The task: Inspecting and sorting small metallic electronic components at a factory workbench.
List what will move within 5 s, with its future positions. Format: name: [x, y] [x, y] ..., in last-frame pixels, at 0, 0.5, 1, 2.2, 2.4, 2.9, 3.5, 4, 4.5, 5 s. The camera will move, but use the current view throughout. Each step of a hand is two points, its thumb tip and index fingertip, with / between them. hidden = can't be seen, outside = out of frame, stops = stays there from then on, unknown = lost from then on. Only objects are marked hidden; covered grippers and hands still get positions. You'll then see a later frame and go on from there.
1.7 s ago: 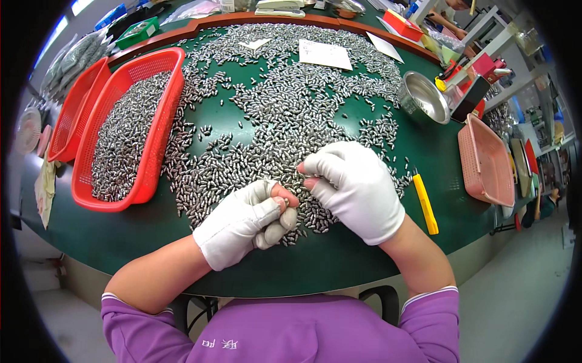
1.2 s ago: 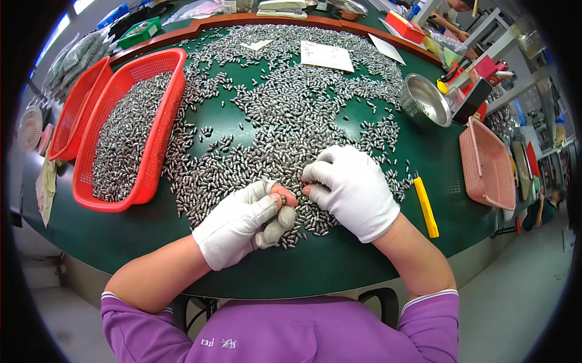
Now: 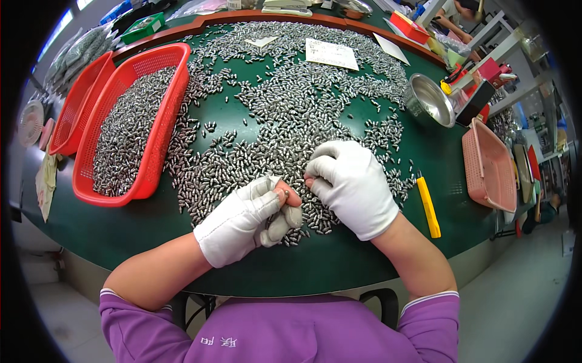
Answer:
left hand: [281, 189]/[294, 202] [281, 191]/[290, 195] [279, 197]/[289, 189] [279, 191]/[290, 188] [275, 196]/[286, 189] [290, 199]/[293, 197] [287, 194]/[291, 199] [286, 199]/[288, 193] [281, 194]/[287, 189] [281, 191]/[289, 189]
right hand: [314, 182]/[313, 173] [311, 183]/[308, 174] [310, 183]/[310, 176] [311, 195]/[311, 188] [311, 193]/[312, 184] [298, 203]/[294, 191] [324, 178]/[327, 173] [321, 188]/[322, 178] [318, 179]/[315, 168] [311, 181]/[312, 176]

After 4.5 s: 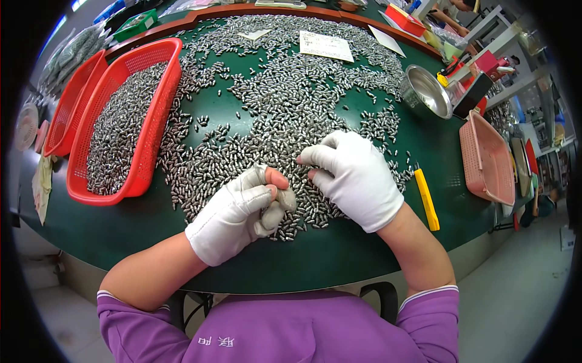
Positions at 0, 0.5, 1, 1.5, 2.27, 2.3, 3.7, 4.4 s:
left hand: [276, 187]/[282, 182] [275, 184]/[284, 182] [283, 189]/[289, 187] [285, 191]/[287, 192] [283, 195]/[287, 189] stops
right hand: [314, 171]/[311, 161] [307, 173]/[308, 169] [299, 179]/[300, 169] [314, 163]/[307, 148] [294, 187]/[298, 179] [293, 189]/[296, 181] [312, 170]/[311, 159] [309, 167]/[313, 161]

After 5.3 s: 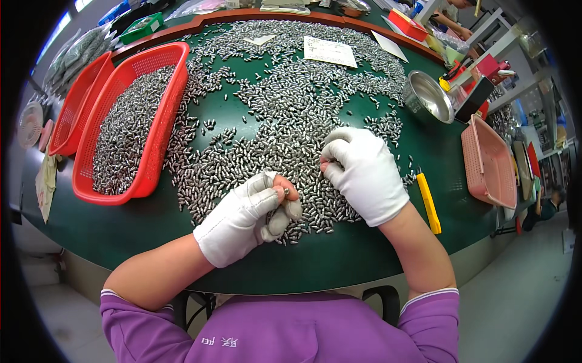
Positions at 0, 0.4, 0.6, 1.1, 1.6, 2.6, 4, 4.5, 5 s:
left hand: [283, 187]/[290, 195] [281, 188]/[288, 196] [281, 192]/[289, 193] [279, 187]/[292, 186] [289, 196]/[289, 194] [279, 189]/[294, 188] [286, 187]/[293, 197] [282, 189]/[293, 188] [291, 198]/[291, 198]
right hand: [329, 165]/[329, 158] [335, 166]/[338, 160] [333, 165]/[335, 160] [330, 164]/[332, 159] [298, 194]/[300, 186] [328, 167]/[327, 161] [320, 165]/[323, 159] [317, 175]/[318, 166] [297, 200]/[293, 191]

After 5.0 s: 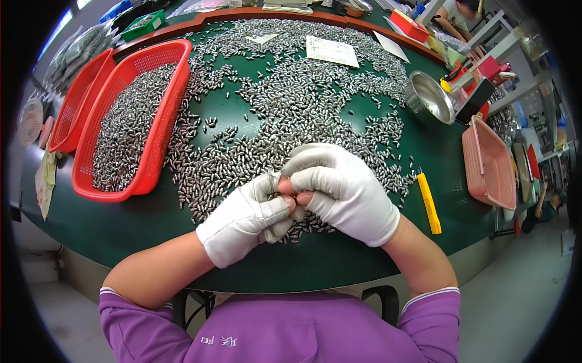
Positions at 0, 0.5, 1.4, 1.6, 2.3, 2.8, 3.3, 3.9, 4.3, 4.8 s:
left hand: [293, 197]/[293, 196] [286, 184]/[296, 195] [288, 191]/[292, 193] [282, 184]/[288, 190] [288, 192]/[292, 184] [284, 182]/[290, 190] [288, 191]/[291, 188] [292, 193]/[295, 191] [291, 195]/[294, 196] [287, 192]/[293, 193]
right hand: [299, 198]/[295, 189] [316, 173]/[317, 164] [311, 175]/[312, 167] [310, 176]/[309, 166] [299, 185]/[305, 173] [326, 161]/[325, 146] [324, 159]/[326, 153] [293, 198]/[305, 177] [296, 201]/[290, 187] [325, 161]/[324, 149]

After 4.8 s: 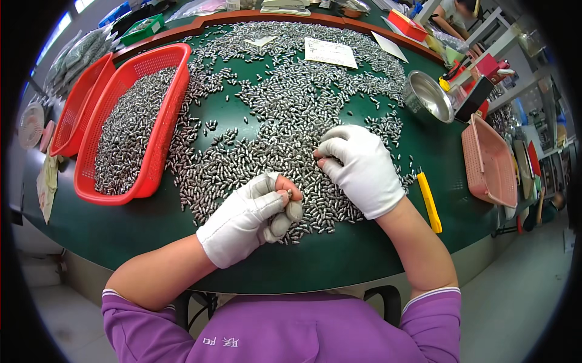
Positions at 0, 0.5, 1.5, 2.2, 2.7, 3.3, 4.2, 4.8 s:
handful of small silver metal components: [289, 193] [289, 195] [274, 208] [287, 192] hidden hidden hidden hidden
left hand: [286, 193]/[293, 194] [290, 199]/[288, 195] [276, 182]/[289, 187] [289, 195]/[290, 193] [288, 191]/[290, 194] [291, 198]/[286, 196] [287, 186]/[292, 191] [178, 93]/[184, 93]
right hand: [324, 162]/[323, 150] [329, 156]/[332, 147] [325, 161]/[321, 156] [317, 172]/[313, 155] [318, 169]/[318, 160] [303, 199]/[310, 192] [366, 121]/[375, 118] [347, 122]/[347, 112]

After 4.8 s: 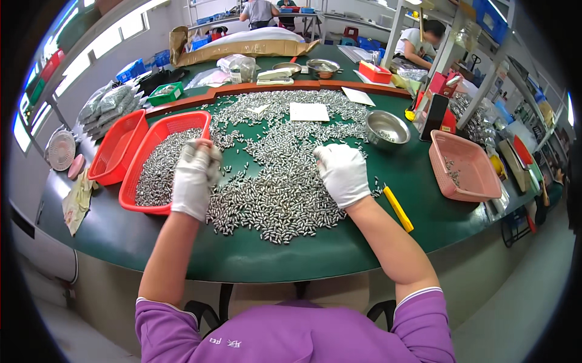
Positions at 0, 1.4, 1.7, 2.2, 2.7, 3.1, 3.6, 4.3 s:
yellow utility knife: [398, 208] [365, 252] [316, 274] [310, 272] [309, 271] [399, 179] stops
left hand: [206, 145]/[210, 145] [281, 258]/[281, 252] [279, 258]/[281, 255] [278, 259]/[277, 257] [285, 263]/[282, 260] [283, 238]/[282, 235] [291, 230]/[294, 228] [283, 221]/[288, 220]
right hand: [320, 160]/[318, 153] [362, 267]/[370, 240] [326, 296]/[319, 264] [323, 295]/[315, 263] [325, 291]/[312, 266] [404, 200]/[401, 176] [324, 193]/[322, 181] [300, 195]/[304, 191]

